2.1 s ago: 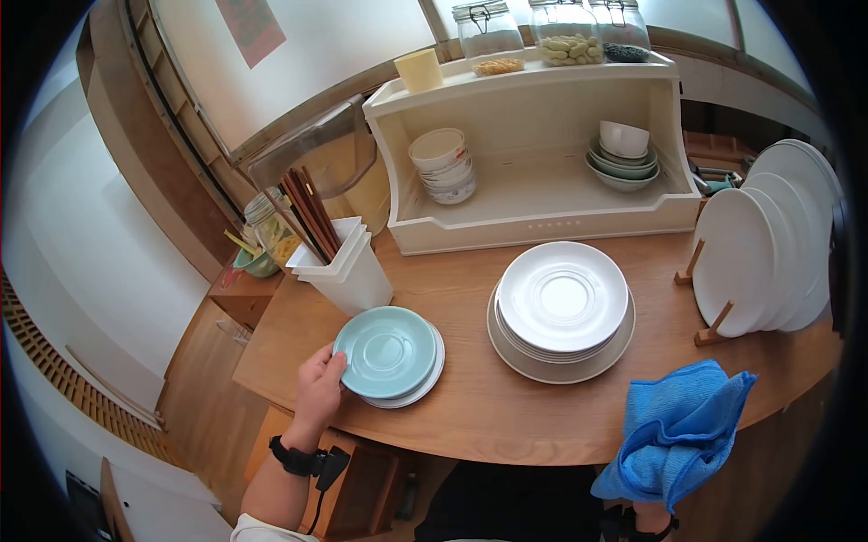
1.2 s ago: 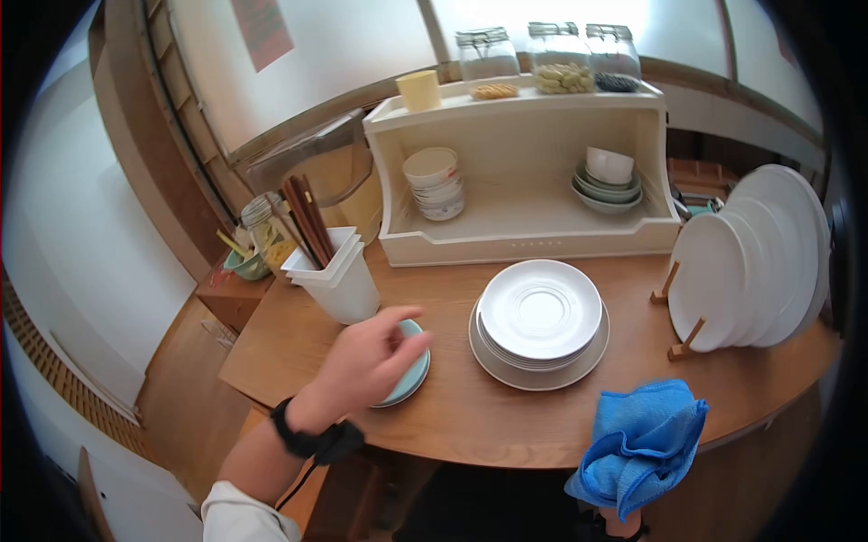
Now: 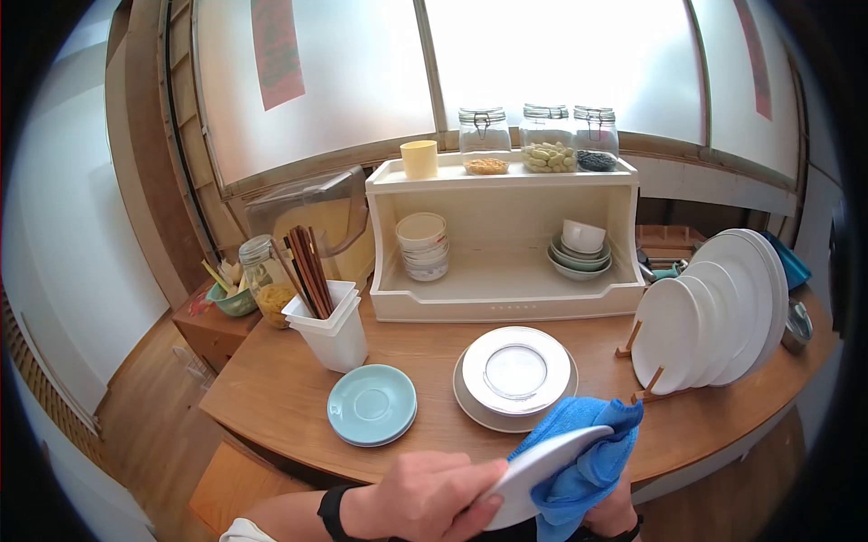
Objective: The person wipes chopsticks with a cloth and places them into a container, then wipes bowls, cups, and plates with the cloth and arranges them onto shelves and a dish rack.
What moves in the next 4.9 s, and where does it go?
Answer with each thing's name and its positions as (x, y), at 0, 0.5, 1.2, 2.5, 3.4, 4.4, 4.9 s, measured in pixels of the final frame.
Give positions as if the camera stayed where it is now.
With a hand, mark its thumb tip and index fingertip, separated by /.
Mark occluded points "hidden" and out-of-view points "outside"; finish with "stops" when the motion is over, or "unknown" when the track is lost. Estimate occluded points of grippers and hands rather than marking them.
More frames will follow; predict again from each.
blue cloth: (586, 458) (523, 471) (551, 479) (535, 484) (511, 490) (433, 467) (485, 457)
white saucer with center ring: (542, 474) (517, 494) (485, 505) (488, 498) (449, 510) (408, 482) (421, 499)
left hand: (484, 494)/(496, 458) (468, 523)/(462, 488) (453, 533)/(467, 492) (440, 533)/(436, 472) (421, 530)/(433, 472) (365, 515)/(362, 458) (377, 540)/(379, 496)
right hand: (582, 441)/(581, 415) (499, 481)/(523, 417) (550, 480)/(528, 466) (515, 502)/(503, 482) (501, 512)/(501, 475) (436, 504)/(441, 482) (456, 490)/(493, 430)

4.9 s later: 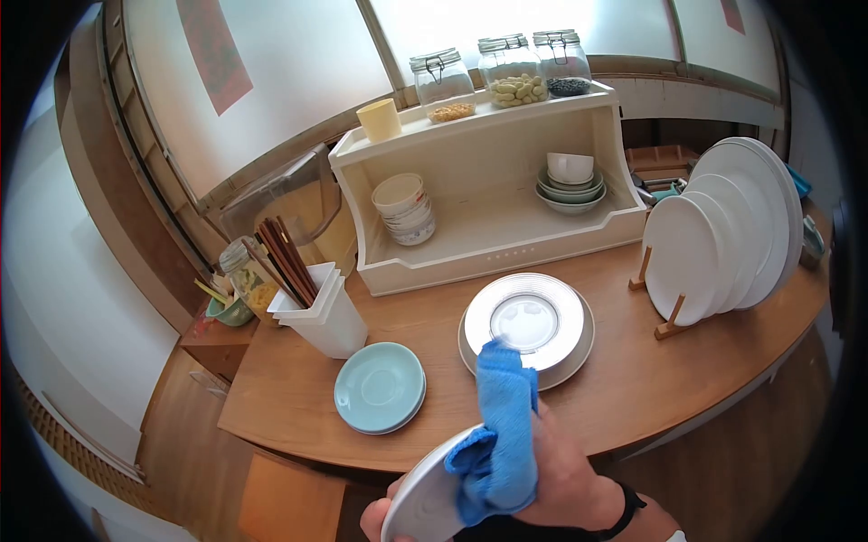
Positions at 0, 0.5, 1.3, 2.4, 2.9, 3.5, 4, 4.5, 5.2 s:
blue cloth: (499, 434) (502, 447) (526, 443) (514, 467) (541, 459) (563, 465) (570, 466) (562, 469) (590, 468)
white saucer with center ring: (437, 491) (435, 494) (500, 480) (497, 470) (396, 411) (370, 378) (376, 382) (383, 383) (383, 383)
left hand: (398, 541)/(394, 491) (398, 513)/(401, 470) (454, 523)/(432, 482) (458, 520)/(441, 466) (328, 418)/(338, 400) (321, 384)/(336, 385) (331, 385)/(340, 380) (424, 371)/(416, 344) (485, 314)/(459, 309)
right hand: (474, 474)/(502, 402) (468, 512)/(450, 450) (513, 487)/(532, 438) (497, 501)/(482, 460) (533, 492)/(520, 458) (563, 487)/(552, 457) (543, 489)/(534, 471) (551, 496)/(549, 444) (587, 496)/(585, 454)

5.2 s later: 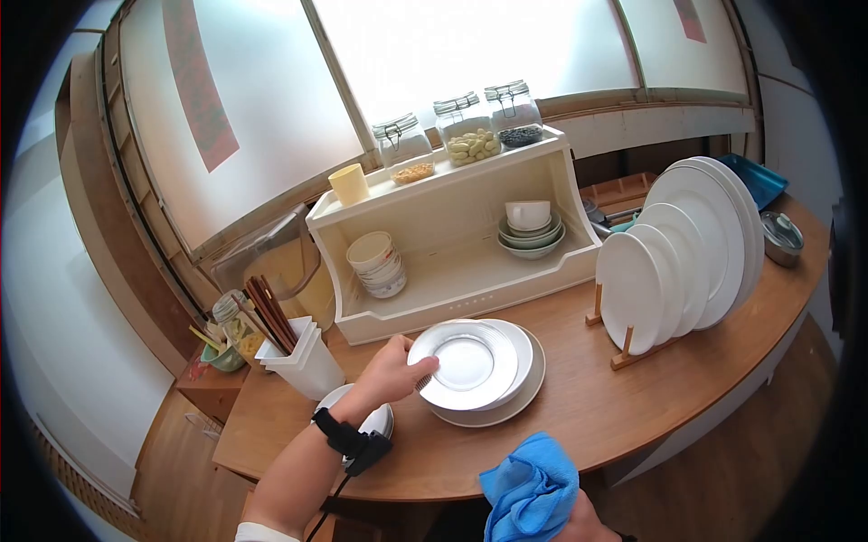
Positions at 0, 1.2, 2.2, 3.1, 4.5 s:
blue cloth: (530, 491) (518, 466) (472, 471) (441, 481) (514, 465)
plate with gray striped rim: (462, 363) (415, 498) (399, 507) (395, 511) (402, 490)
left hand: (438, 358)/(418, 354) (383, 529)/(393, 483) outside/(413, 498) (382, 533)/(421, 491) (329, 526)/(372, 476)
right hand: (528, 515)/(526, 478) (505, 490)/(510, 454) (483, 502)/(468, 444) (416, 520)/(428, 447) (494, 475)/(498, 443)

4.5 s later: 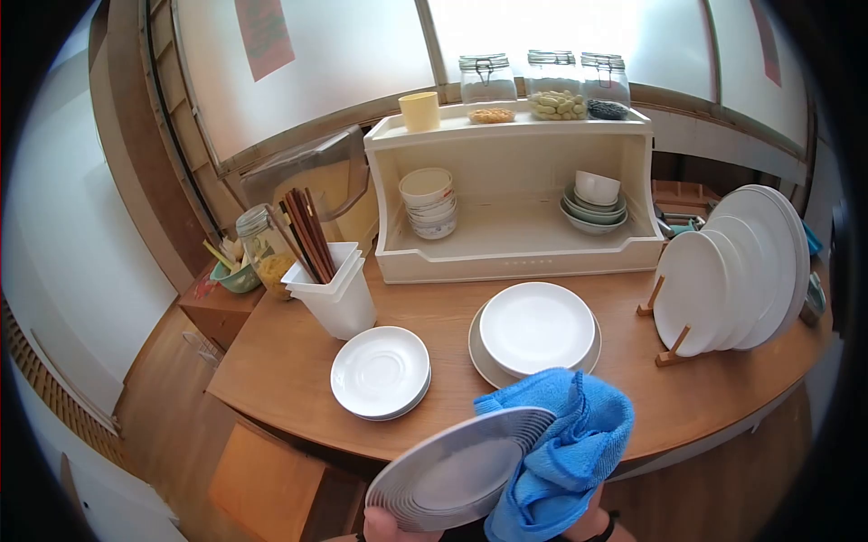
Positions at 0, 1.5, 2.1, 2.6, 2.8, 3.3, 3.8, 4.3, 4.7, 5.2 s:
blue cloth: (567, 447) (533, 496) (526, 507) (549, 494) (547, 494) (545, 492) (548, 497) (575, 502) (574, 506) (612, 463)
plate with gray striped rim: (461, 467) (483, 446) (420, 432) (360, 364) (368, 367) (379, 368) (364, 366) stops
matte white plate: (537, 328) (537, 328) (537, 328) (537, 328) (537, 328) (537, 328) (537, 328) (538, 328) (528, 323) (545, 389)
left hand: (365, 507)/(416, 443) (406, 481)/(420, 444) (344, 441)/(355, 422) (307, 363)/(325, 354) (317, 362)/(332, 354) (334, 367)/(337, 357) (469, 344)/(459, 313) (497, 314)/(478, 314) (480, 296)/(469, 303) (486, 376)/(484, 358)
right hand: (548, 456)/(550, 420) (521, 511)/(515, 477) (544, 507)/(503, 494) (575, 478)/(529, 464) (569, 482)/(529, 468) (565, 486)/(532, 457) (581, 490)/(545, 456) (600, 494)/(571, 445) (587, 514)/(564, 457) (552, 523)/(533, 462)

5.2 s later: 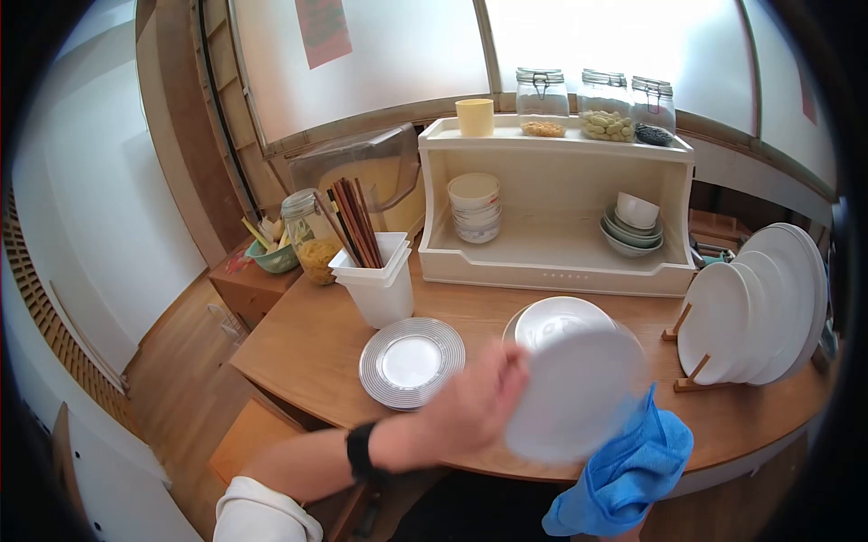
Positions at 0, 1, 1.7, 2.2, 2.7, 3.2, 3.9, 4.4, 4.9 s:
blue cloth: (627, 472) (575, 487) (556, 475) (563, 481) (526, 511) (507, 495) (555, 437) (566, 481) (587, 492)
matte white plate: (574, 394) (555, 470) (519, 447) (538, 452) (533, 434) (576, 447) (537, 471) (517, 470) (529, 469)
left hand: (521, 376)/(521, 358) (489, 503)/(510, 457) (474, 504)/(471, 441) (507, 511)/(505, 452) (428, 451)/(454, 418) (446, 469)/(467, 430) (452, 486)/(453, 432) (416, 491)/(419, 435) (469, 497)/(486, 454)
right hand: (562, 525)/(553, 464) (555, 498)/(538, 433) (561, 511)/(553, 450) (557, 469)/(552, 456) (503, 514)/(514, 491) (505, 514)/(519, 464) (536, 459)/(544, 406) (516, 495)/(531, 453) (543, 490)/(576, 463)

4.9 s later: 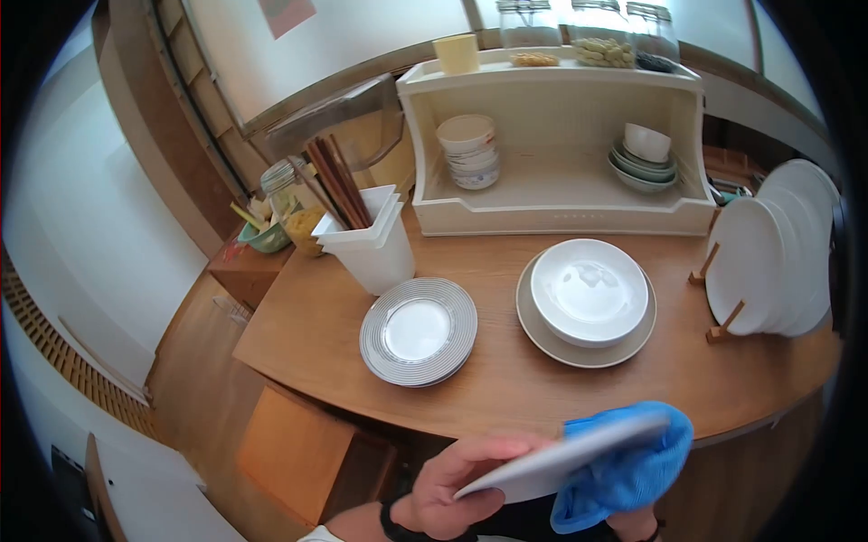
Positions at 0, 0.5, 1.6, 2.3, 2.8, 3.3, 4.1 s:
blue cloth: (624, 465) (599, 477) (614, 468) (607, 476) (610, 475) (603, 479) (664, 464)
matte white plate: (563, 458) (551, 452) (416, 324) stops
glossy white plate: (589, 290) (589, 290) (589, 290) (589, 290) (589, 290) (589, 289) (600, 493)
left hand: (494, 495)/(511, 441) (483, 496)/(500, 447) (356, 320)/(352, 291) (367, 328)/(355, 304) (546, 308)/(531, 278) (556, 271)/(529, 265) (549, 530)/(598, 480)
right hand: (575, 466)/(611, 433) (695, 496)/(687, 469) (576, 456)/(599, 453) (564, 468)/(594, 459) (564, 480)/(597, 457) (566, 487)/(598, 462) (646, 465)/(636, 451)

